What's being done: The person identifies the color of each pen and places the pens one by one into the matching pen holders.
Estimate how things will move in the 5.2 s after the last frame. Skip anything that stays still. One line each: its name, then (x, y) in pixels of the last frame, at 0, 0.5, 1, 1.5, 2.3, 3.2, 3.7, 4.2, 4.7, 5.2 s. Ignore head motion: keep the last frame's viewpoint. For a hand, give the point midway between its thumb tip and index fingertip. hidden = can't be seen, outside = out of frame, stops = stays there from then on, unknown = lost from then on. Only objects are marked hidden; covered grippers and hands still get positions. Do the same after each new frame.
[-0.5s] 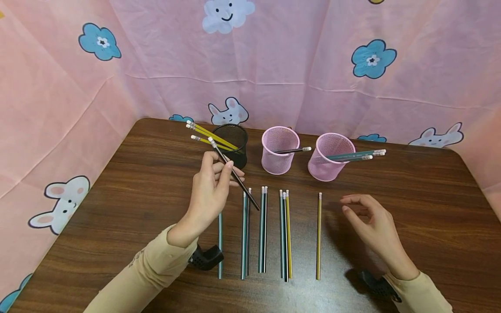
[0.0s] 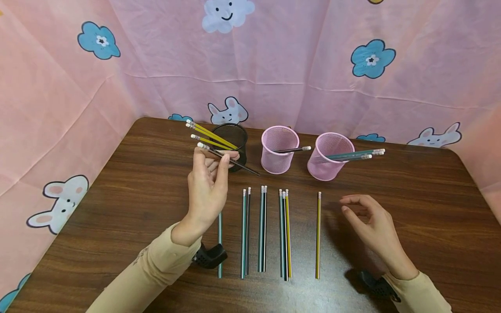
black striped pencil: (229, 160) (229, 153) (236, 144) (249, 139) (270, 142) (270, 150) stops
left hand: (218, 153) (218, 147) (226, 140) (240, 136) (263, 139) (264, 147) (259, 150) (251, 166) (242, 185) (234, 193)
right hand: (333, 204) (333, 205) (334, 205) (334, 205) (336, 206) (334, 206) (334, 205) (333, 207) (329, 209) (317, 211)

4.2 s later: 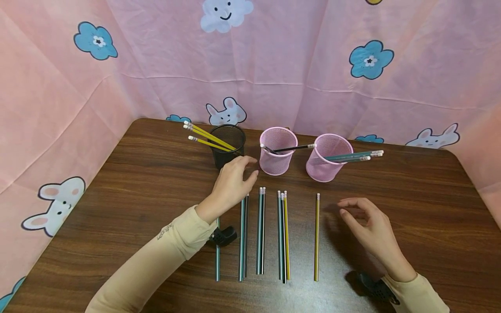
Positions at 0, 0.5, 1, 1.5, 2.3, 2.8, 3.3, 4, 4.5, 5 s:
teal pencil: (279, 235) (279, 235) (279, 235) (279, 235) (279, 235) (278, 235) (278, 234) (285, 222) (291, 215) (308, 200)
left hand: (249, 167) (240, 186) (232, 194) (226, 199) (226, 203) (225, 204) (226, 204) (228, 205) stops
right hand: (331, 208) (328, 210) (315, 212) (296, 215) (273, 223) (272, 221) (271, 222) (277, 214) (285, 206) (304, 194)

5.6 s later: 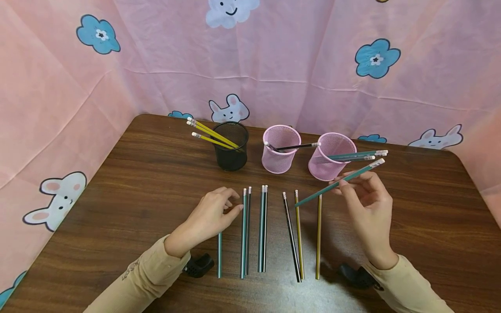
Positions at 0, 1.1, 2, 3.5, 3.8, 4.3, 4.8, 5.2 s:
teal pencil: (339, 183) (385, 171) (347, 154) (358, 153) stops
left hand: (233, 204) (233, 205) (233, 205) (233, 205) (233, 206) (236, 206) (241, 205) (249, 203)
right hand: (334, 180) (376, 166) (342, 153) (349, 157) (350, 158) (348, 162) (347, 183) (342, 195)

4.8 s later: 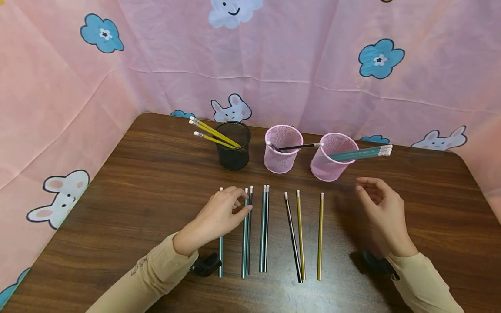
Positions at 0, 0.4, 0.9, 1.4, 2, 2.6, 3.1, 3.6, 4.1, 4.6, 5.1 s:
yellow pencil: (301, 235) (301, 235) (301, 235) (301, 235) (302, 235) (305, 235) (307, 234) (312, 229) (307, 221) (297, 207) (278, 185)
left hand: (242, 204) (250, 203) (271, 204) (284, 210) (292, 216) (295, 219) (303, 218) (308, 215) (303, 208) (292, 195) (270, 177)
right hand: (349, 183) (344, 196) (342, 200) (339, 203) (337, 205) stops

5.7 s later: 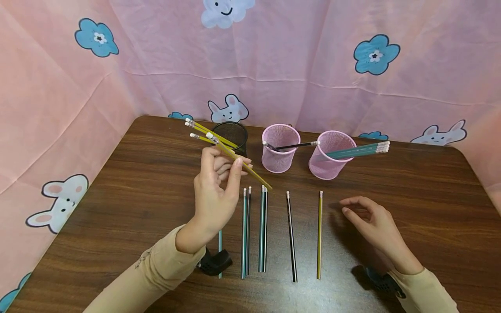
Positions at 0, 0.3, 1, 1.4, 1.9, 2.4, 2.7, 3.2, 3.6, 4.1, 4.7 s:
yellow pencil: (239, 162) (222, 152) (206, 144) (201, 139) (207, 141) (208, 141) (208, 139) stops
left hand: (229, 157) (211, 147) (195, 139) (190, 135) (194, 139) (196, 140) (197, 140) (198, 139) (198, 137) (201, 139) (201, 145)

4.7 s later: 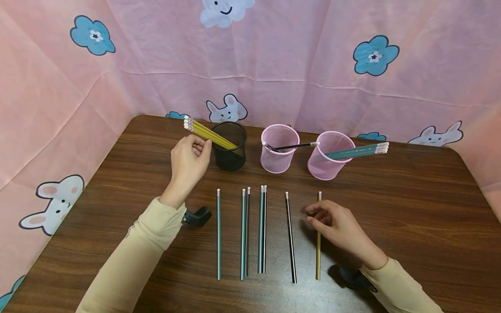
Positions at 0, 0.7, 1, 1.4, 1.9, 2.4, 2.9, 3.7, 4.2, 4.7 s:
black striped pencil: (291, 237) (291, 237) (291, 237) (290, 238) (289, 237) (290, 238) (292, 228) (295, 188) (314, 161) (326, 155)
left hand: (200, 145) (209, 171) (216, 184) (219, 191) (220, 195) (222, 199) (221, 200) stops
right hand: (300, 215) (285, 218) (280, 216) (277, 214) (275, 214) (275, 215) (277, 209) (289, 182) (306, 161) (316, 154)

